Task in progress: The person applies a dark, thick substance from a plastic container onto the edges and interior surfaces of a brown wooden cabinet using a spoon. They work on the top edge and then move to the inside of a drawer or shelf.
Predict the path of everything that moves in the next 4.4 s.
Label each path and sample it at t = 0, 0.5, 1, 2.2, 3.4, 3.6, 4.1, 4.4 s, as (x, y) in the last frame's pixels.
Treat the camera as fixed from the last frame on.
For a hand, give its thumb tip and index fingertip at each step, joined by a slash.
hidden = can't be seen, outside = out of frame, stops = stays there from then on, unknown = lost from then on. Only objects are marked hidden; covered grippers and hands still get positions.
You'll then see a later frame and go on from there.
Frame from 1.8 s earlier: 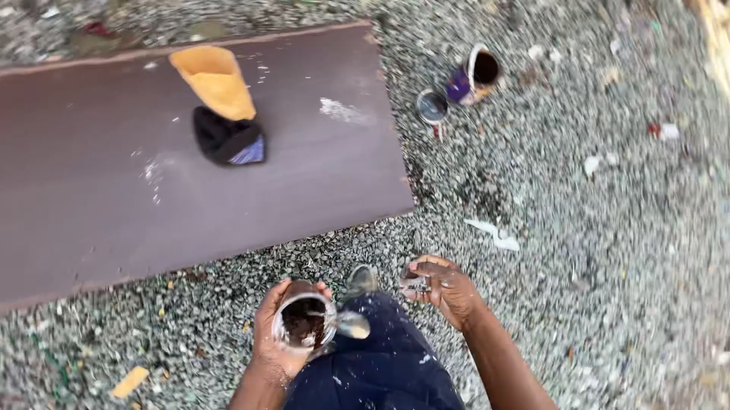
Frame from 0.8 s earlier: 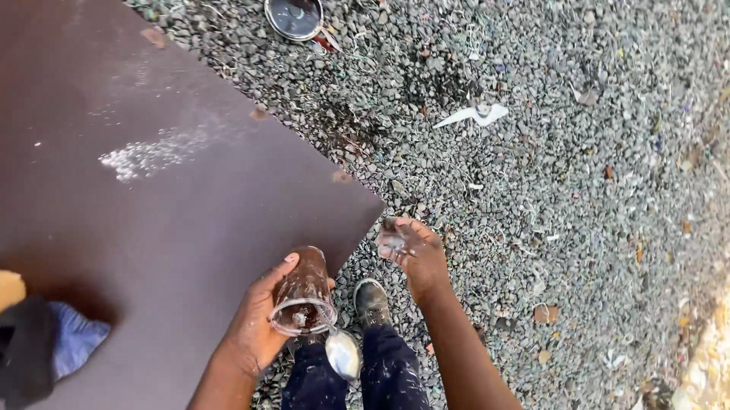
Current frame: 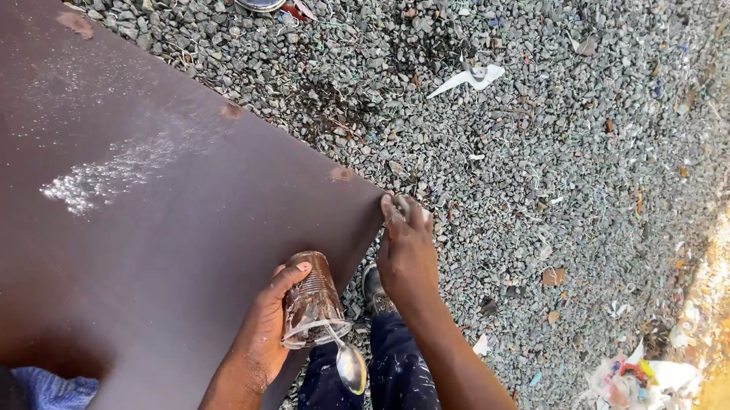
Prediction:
clear plastic cup of brown paste: (313, 301) (303, 296) (338, 250) (353, 240) (325, 273) (329, 269) stops
metal spoon: (346, 358) (340, 354) (378, 307) (393, 292) (366, 331) stops
left hand: (305, 267)/(307, 267) (295, 258)/(307, 263) (328, 212)/(342, 214) (339, 201)/(349, 199) (308, 234)/(327, 237) (309, 231)/(328, 232) stops
right hand: (390, 229)/(385, 200) (393, 233)/(384, 243) (414, 194)/(405, 188) (392, 185)/(390, 194) (399, 191)/(383, 198) (403, 188)/(395, 209) (401, 180)/(389, 198) (404, 199)/(396, 211)

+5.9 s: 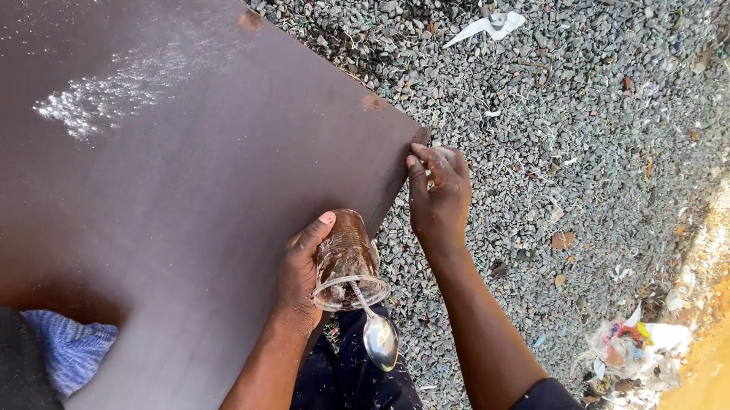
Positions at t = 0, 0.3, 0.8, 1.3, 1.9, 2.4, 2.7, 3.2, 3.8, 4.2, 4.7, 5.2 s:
clear plastic cup of brown paste: (347, 261) (349, 261) (348, 259) (343, 258) (319, 266) (297, 279) (299, 279) (308, 274) (308, 272) (295, 277) (292, 282) (288, 279)
metal spoon: (374, 326) (375, 326) (375, 325) (371, 324) (353, 335) (338, 349) (341, 343) (348, 336) (348, 334) (339, 337) (340, 337) (341, 314)
left hand: (333, 223)/(346, 219) (332, 222)/(345, 221) (332, 223)/(344, 223) (328, 221)/(342, 220) (298, 220)/(326, 224) (274, 246)/(299, 250) (275, 243)/(297, 245) (283, 240)/(303, 241) (283, 240)/(304, 240) (261, 246)/(282, 250) (254, 254)/(275, 266) (241, 258)/(273, 258)
right hand: (412, 158)/(414, 146) (411, 158)/(413, 147) (398, 232)/(387, 194) (416, 195)/(403, 167) (369, 282)/(355, 240) (378, 255)/(379, 212) (355, 308)/(332, 275) (398, 230)/(387, 201) (386, 255)/(364, 223) (340, 343)/(331, 306) (380, 289)/(358, 243) (347, 340)/(349, 319)

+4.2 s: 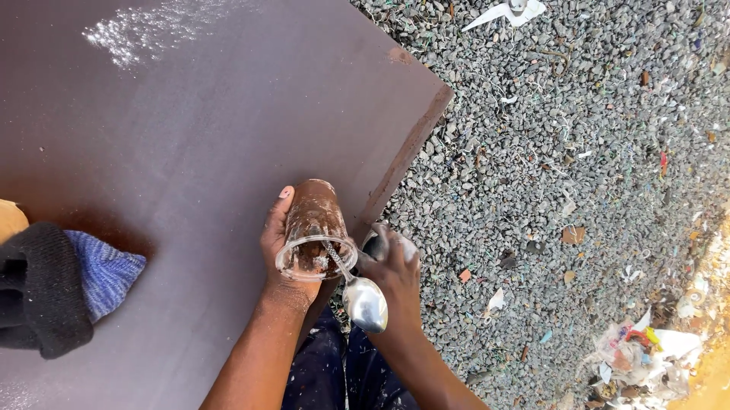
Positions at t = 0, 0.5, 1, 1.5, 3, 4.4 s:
clear plastic cup of brown paste: (316, 231) (313, 235) (306, 232) (321, 239) (260, 318) (225, 285)
metal spoon: (357, 292) (357, 292) (355, 270) (388, 259) (239, 293) (209, 253)
left hand: (289, 190)/(307, 196) (281, 197)/(301, 210) (270, 198)/(300, 201) (290, 206)/(312, 220) (235, 325)/(247, 290) (197, 322)/(206, 357)
right hand: (358, 298)/(350, 261) (399, 246)/(379, 200) (368, 284)/(372, 263) (325, 274)/(303, 256) (390, 281)/(377, 292) (354, 292)/(348, 261)

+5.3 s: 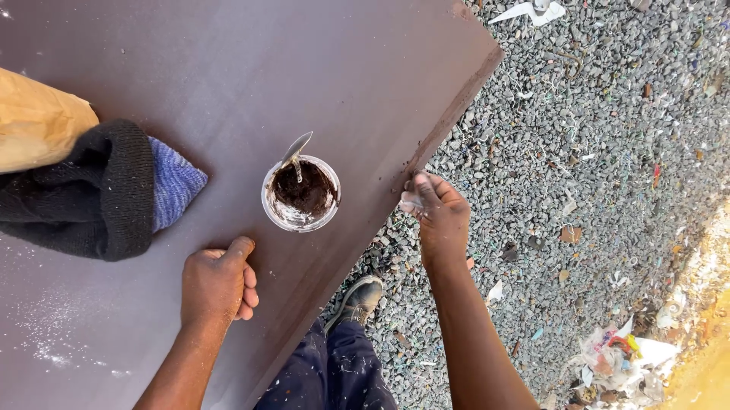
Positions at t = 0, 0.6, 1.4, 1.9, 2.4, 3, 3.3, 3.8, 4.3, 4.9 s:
left hand: (252, 248)/(254, 285) (252, 249)/(254, 287) (242, 251)/(244, 285) (251, 303)/(213, 352) (247, 307)/(217, 350) (247, 309)/(215, 349) (247, 308)/(214, 347) (246, 304)/(215, 347) (249, 306)/(217, 347) (248, 305)/(208, 347)
right hand: (414, 180)/(411, 179) (400, 202)/(399, 186) (351, 264)/(354, 273) (382, 236)/(381, 222) (373, 228)/(374, 217) (356, 278)/(345, 254) (315, 314)/(316, 294) (364, 263)/(363, 248) (357, 262)/(360, 243) (293, 345)/(285, 325)

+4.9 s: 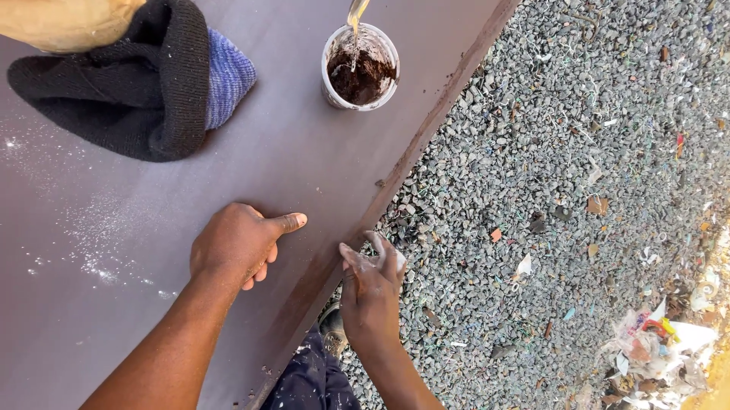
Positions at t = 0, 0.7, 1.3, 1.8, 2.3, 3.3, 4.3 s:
clear plastic cup of brown paste: (359, 68) (359, 68) (359, 68) (359, 68) (359, 68) (359, 68) (353, 89)
metal spoon: (356, 20) (356, 20) (356, 20) (356, 20) (356, 20) (356, 20) (345, 38)
right hand: (350, 265)/(339, 247) (383, 196)/(386, 191) (394, 220)/(396, 209) (383, 224)/(384, 214) (372, 267)/(359, 234) (369, 292)/(350, 256) (365, 129)/(364, 118)

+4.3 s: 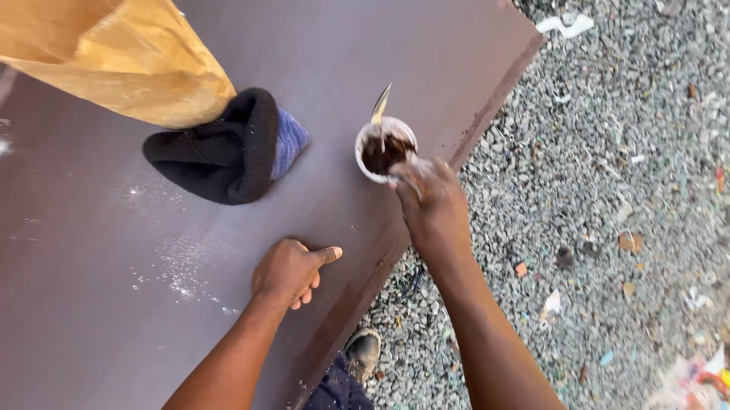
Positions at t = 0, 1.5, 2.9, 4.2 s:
clear plastic cup of brown paste: (386, 150) (450, 408) (274, 356) (283, 345)
metal spoon: (380, 113) (490, 393) (287, 317) (301, 310)
left hand: (338, 251)/(314, 287) (435, 375)/(429, 390) (248, 366)/(252, 331) (249, 389)/(263, 394)
right hand: (394, 181)/(394, 172) outside (386, 302)/(384, 293) (317, 371)/(325, 352)

